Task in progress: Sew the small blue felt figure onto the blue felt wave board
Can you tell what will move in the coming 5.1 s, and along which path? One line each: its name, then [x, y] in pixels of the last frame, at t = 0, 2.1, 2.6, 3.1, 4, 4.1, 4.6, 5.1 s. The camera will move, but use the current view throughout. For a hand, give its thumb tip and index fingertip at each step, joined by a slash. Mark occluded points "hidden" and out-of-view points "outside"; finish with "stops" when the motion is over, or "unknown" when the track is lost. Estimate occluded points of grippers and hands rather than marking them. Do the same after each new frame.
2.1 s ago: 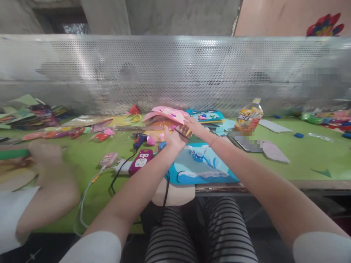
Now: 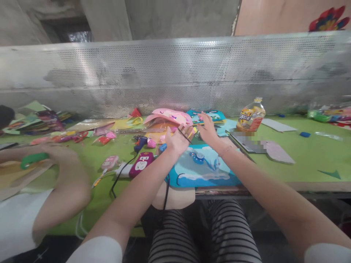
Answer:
right hand: [197, 125]/[195, 116] [166, 132]/[164, 120] [173, 130]/[172, 121] [171, 130]/[169, 122] [168, 130]/[167, 121] [172, 128]/[171, 119] stops

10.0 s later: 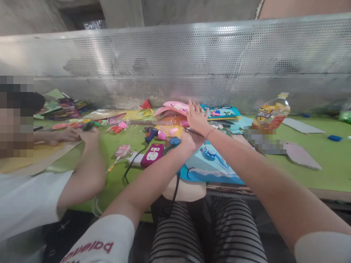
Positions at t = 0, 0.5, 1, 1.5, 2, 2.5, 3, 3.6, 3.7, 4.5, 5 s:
left hand: [185, 125]/[197, 116] [183, 123]/[200, 116] [184, 120]/[202, 112] [182, 121]/[199, 111] [179, 122]/[196, 112] [183, 121]/[201, 113] [180, 121]/[195, 111] [183, 121]/[200, 113] [182, 122]/[198, 113] [179, 124]/[196, 119] [187, 121]/[203, 120]
right hand: [188, 114]/[186, 106] [194, 121]/[195, 110] [195, 118]/[199, 108] [192, 118]/[194, 107] [189, 123]/[190, 113] [196, 120]/[195, 111] [190, 124]/[188, 115] [193, 123]/[191, 115] [191, 125]/[188, 116] [199, 118]/[195, 109] [196, 114]/[189, 110]

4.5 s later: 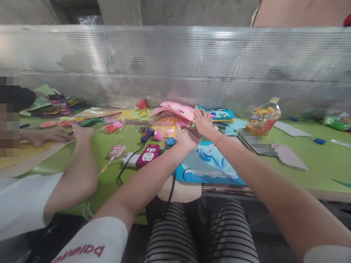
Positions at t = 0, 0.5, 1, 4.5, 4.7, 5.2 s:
left hand: [176, 124]/[193, 121] [184, 122]/[200, 122] [177, 121]/[198, 118] unknown
right hand: [196, 119]/[192, 110] [193, 115]/[187, 111] [198, 135]/[194, 136] [193, 120]/[191, 113] [197, 119]/[194, 112] [201, 134]/[202, 130]

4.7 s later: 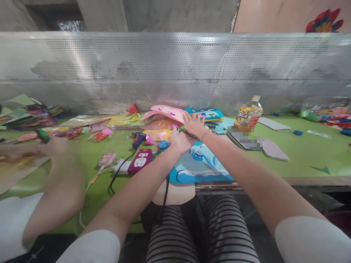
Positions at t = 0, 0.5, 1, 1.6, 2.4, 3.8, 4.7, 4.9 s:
thin black clay strip: [190, 135] [186, 134] [193, 135] [196, 135] [196, 137] [198, 134] [207, 141] [207, 140]
left hand: [175, 127]/[191, 124] [182, 128]/[185, 126] [192, 131]/[193, 129] [198, 134]/[195, 134] [198, 135]/[195, 134] [194, 135]/[193, 133] [210, 149]/[206, 145] [212, 149]/[207, 146]
right hand: [187, 121]/[183, 114] [191, 135]/[192, 131] [197, 135]/[197, 137] [199, 138]/[199, 136] [197, 140]/[197, 136] [203, 135]/[202, 133] [210, 133]/[207, 130] [209, 134]/[207, 131]

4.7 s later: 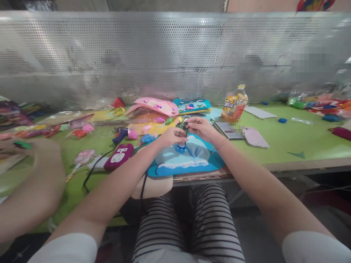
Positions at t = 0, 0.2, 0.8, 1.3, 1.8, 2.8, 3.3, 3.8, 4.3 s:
thin black clay strip: [186, 134] [186, 133] [181, 134] [174, 140] [172, 153] [172, 150] [172, 151] stops
left hand: [190, 142]/[187, 138] [191, 142]/[188, 139] [185, 135]/[181, 132] [169, 145]/[169, 140] [168, 156]/[169, 154] [171, 158]/[171, 153] [169, 158]/[169, 156] stops
right hand: [189, 126]/[187, 122] [188, 126]/[187, 123] [187, 128]/[187, 125] [181, 140]/[179, 137] [181, 149]/[176, 146] [178, 148]/[176, 145] stops

